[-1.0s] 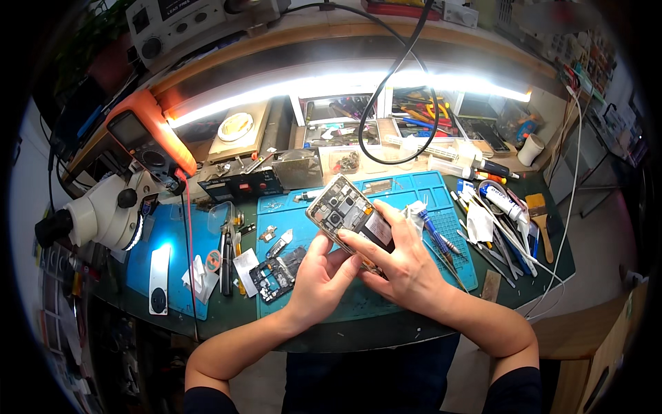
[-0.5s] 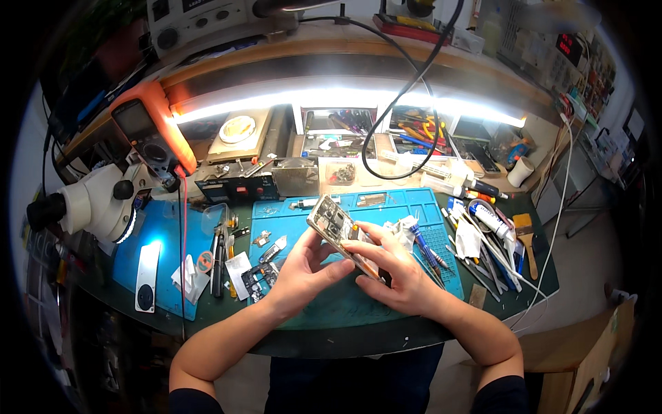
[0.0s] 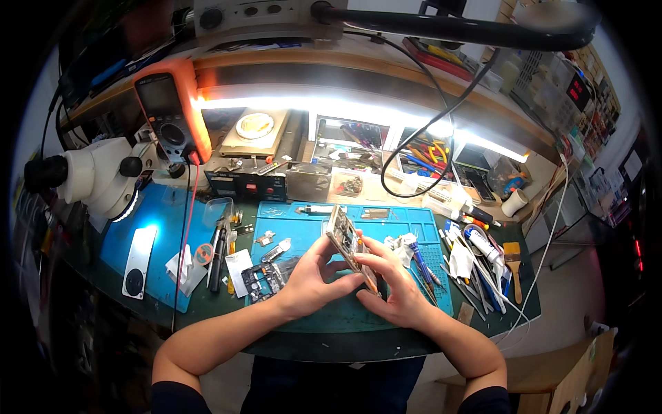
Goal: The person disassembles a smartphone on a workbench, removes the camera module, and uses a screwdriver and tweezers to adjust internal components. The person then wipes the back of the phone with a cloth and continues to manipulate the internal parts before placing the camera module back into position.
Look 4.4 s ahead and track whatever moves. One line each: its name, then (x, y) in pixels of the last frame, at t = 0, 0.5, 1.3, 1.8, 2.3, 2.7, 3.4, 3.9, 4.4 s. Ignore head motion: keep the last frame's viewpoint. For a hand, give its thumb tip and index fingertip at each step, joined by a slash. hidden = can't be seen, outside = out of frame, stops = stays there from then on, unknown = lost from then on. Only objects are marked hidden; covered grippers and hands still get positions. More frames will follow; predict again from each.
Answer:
partly disassembled smartphone: (352, 248) (357, 250) (358, 251) (357, 251) (357, 251) (357, 250) (357, 250) (356, 250) (370, 254)
right hand: (358, 295)/(353, 258) (361, 298)/(358, 258) (362, 298)/(374, 242) (362, 297)/(373, 242) (361, 297)/(373, 242) (361, 297)/(372, 242) (361, 297)/(372, 243) (360, 298)/(371, 244) (382, 283)/(372, 234)

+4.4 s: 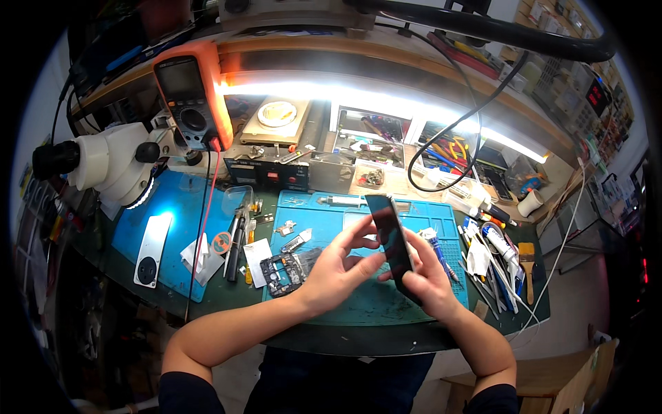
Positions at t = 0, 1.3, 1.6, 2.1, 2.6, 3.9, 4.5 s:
partly disassembled smartphone: (394, 247) (397, 244) (395, 246) (394, 246) (394, 246) (374, 250) (372, 246)
left hand: (379, 257)/(374, 219) (355, 234)/(351, 219) (353, 232)/(350, 214) (352, 231)/(350, 214) (352, 231)/(349, 213) (354, 243)/(358, 216) (353, 251)/(358, 218)
right hand: (404, 277)/(396, 227) (430, 237)/(380, 236) (426, 241)/(379, 238) (425, 241)/(378, 238) (425, 241)/(378, 239) (378, 290)/(372, 253) (379, 289)/(368, 257)

